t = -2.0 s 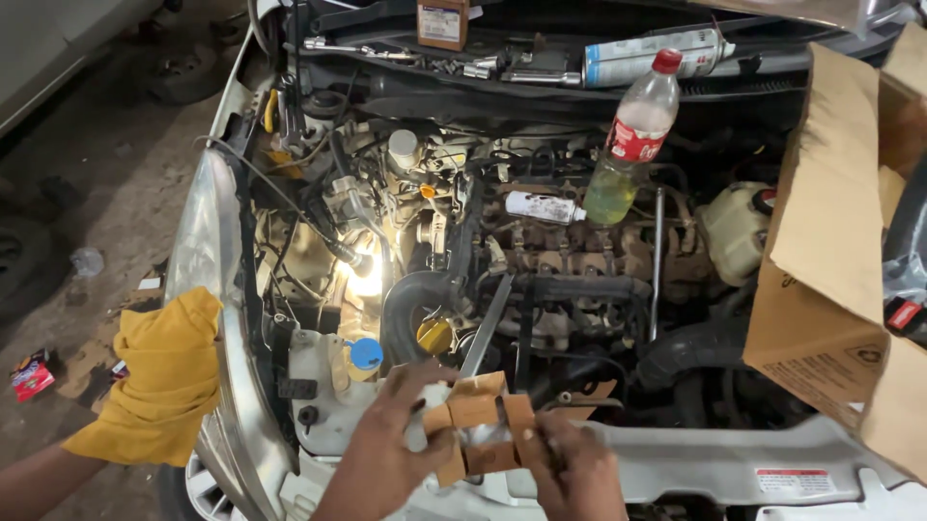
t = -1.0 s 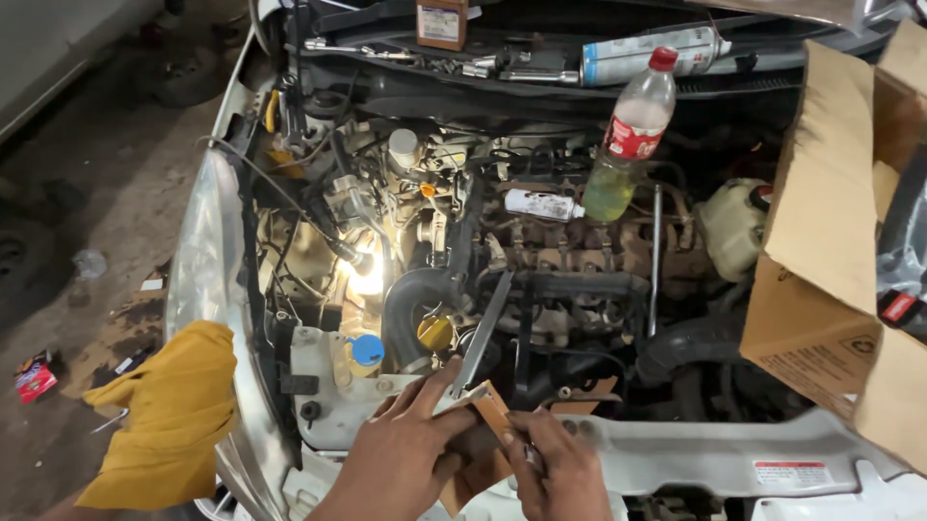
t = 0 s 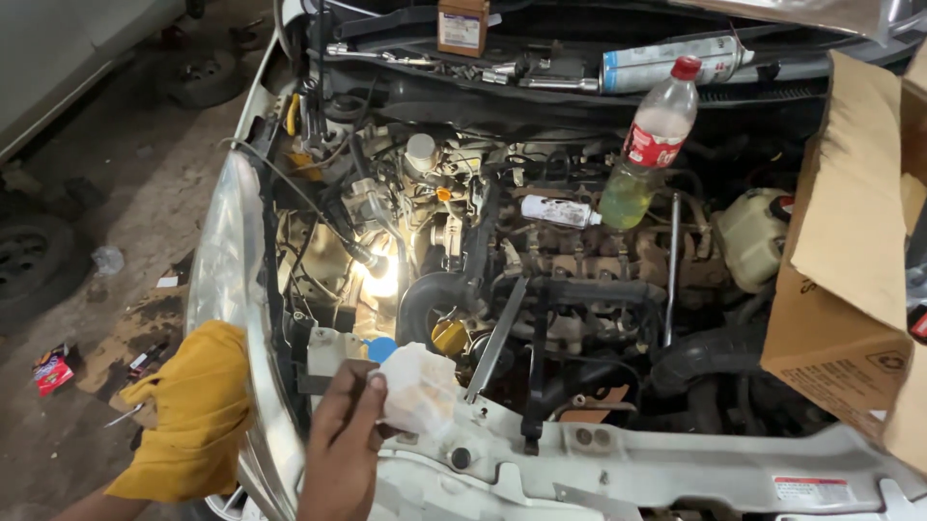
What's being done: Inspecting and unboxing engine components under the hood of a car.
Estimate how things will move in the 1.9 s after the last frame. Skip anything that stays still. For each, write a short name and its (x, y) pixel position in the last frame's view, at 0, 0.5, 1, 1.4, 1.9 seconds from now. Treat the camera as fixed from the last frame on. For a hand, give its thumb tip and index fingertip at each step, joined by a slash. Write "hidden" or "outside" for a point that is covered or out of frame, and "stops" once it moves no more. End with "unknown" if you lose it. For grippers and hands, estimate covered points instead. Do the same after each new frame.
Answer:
part in white plastic wrapper: (419, 391) (529, 447) (527, 470) (503, 457) (509, 471)
left hand: (374, 382)/(386, 376) (511, 456)/(506, 414) (497, 494)/(488, 452) (462, 434)/(463, 426) (504, 461)/(503, 441)

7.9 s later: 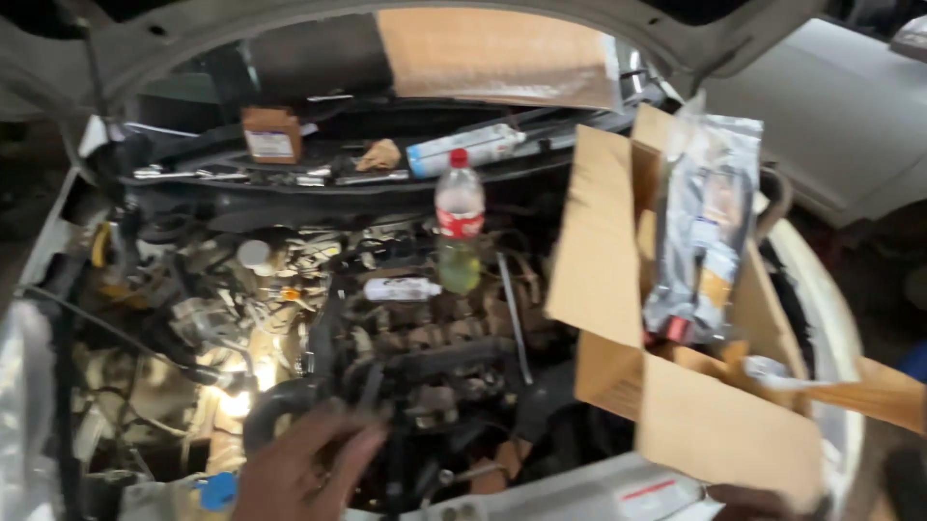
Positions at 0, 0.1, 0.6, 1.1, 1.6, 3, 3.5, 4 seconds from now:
long clear bag of parts: (704, 224) (704, 224) (745, 213) (738, 198) (687, 169) (678, 214) (676, 218) hidden
gear in taped plastic packet: (717, 275) (717, 275) (717, 275) (733, 254) hidden hidden hidden (536, 475)
thin knife blade: hidden hidden (812, 396) (869, 347) (926, 296) hidden hidden hidden
left hand: (368, 438)/(364, 425) (520, 389)/(512, 373) (723, 285)/(697, 271) (703, 214)/(675, 202) (671, 129)/(649, 123) (669, 333)/(657, 303) (692, 304)/(696, 273) outside/(434, 496)

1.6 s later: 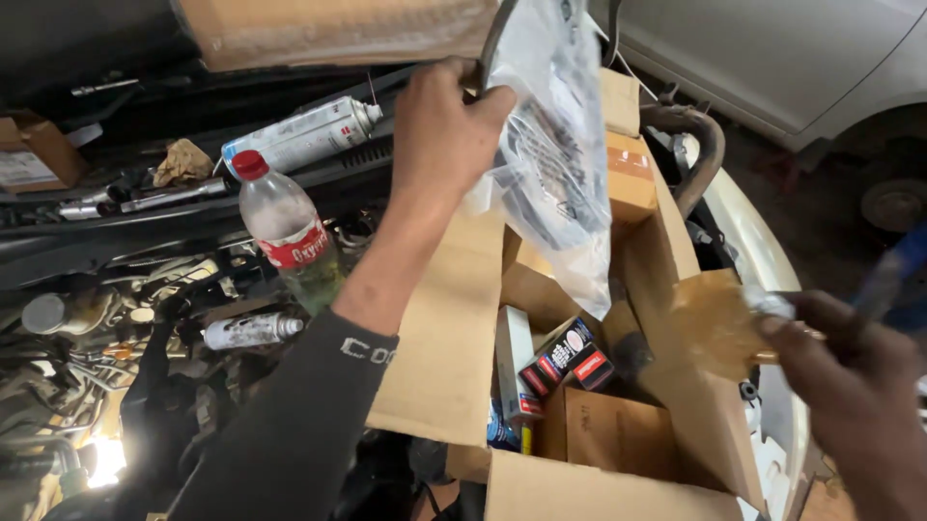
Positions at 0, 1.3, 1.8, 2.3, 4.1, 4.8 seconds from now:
long clear bag of parts: (550, 145) (543, 216) (516, 246) hidden hidden hidden
thin knife blade: (873, 297) hidden hidden hidden hidden outside
left hand: (511, 90)/(484, 81) (554, 377)/(538, 333) (556, 374)/(563, 318) outside outside outside

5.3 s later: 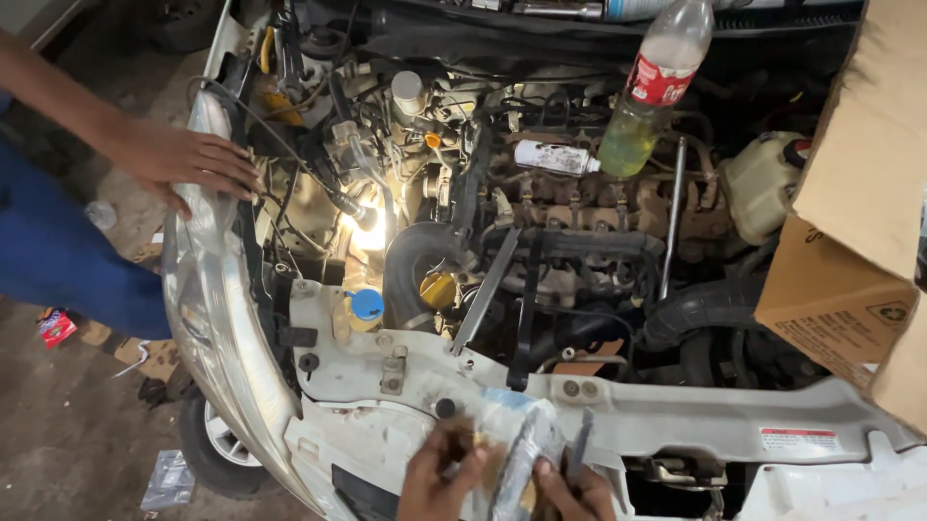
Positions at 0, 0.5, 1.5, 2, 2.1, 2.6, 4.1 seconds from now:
gear in taped plastic packet: (510, 456) (508, 466) (509, 376) (526, 358) (523, 355) (510, 356) (506, 472)
thin knife blade: (578, 446) (564, 465) (565, 357) (587, 361) (587, 355) (582, 355) hidden
left hand: (480, 451)/(476, 430) (478, 472)/(473, 461) (472, 372)/(472, 370) (474, 386)/(471, 385) (484, 398)/(483, 395) (440, 375)/(456, 366) (493, 463)/(487, 468)
right hand: (539, 474)/(535, 454) (526, 483)/(526, 453) (516, 388)/(518, 384) (532, 382)/(533, 387) (536, 370)/(534, 370) (531, 379)/(528, 391) (537, 478)/(546, 439)

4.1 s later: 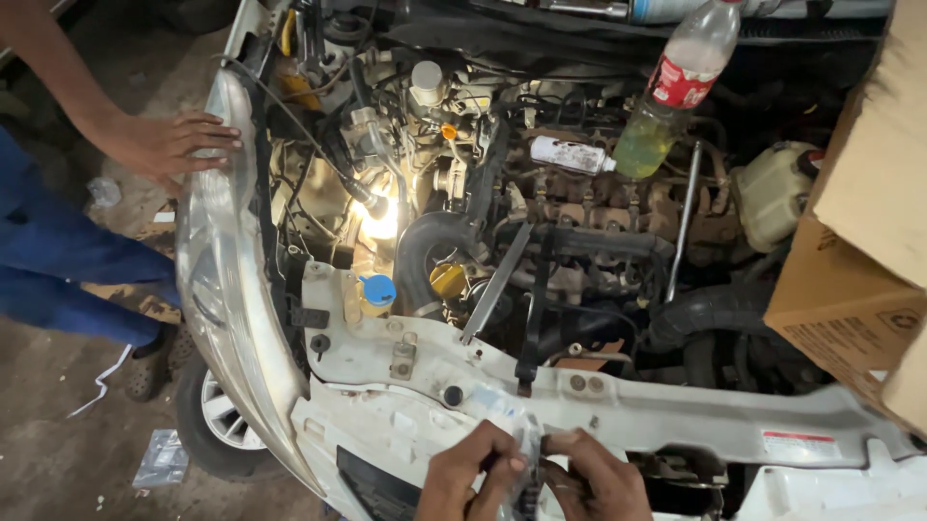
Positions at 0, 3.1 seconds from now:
gear in taped plastic packet: (517, 460) (436, 457)
left hand: (507, 450)/(500, 454) (447, 458)/(477, 427)
right hand: (546, 468)/(556, 431) (474, 468)/(479, 433)

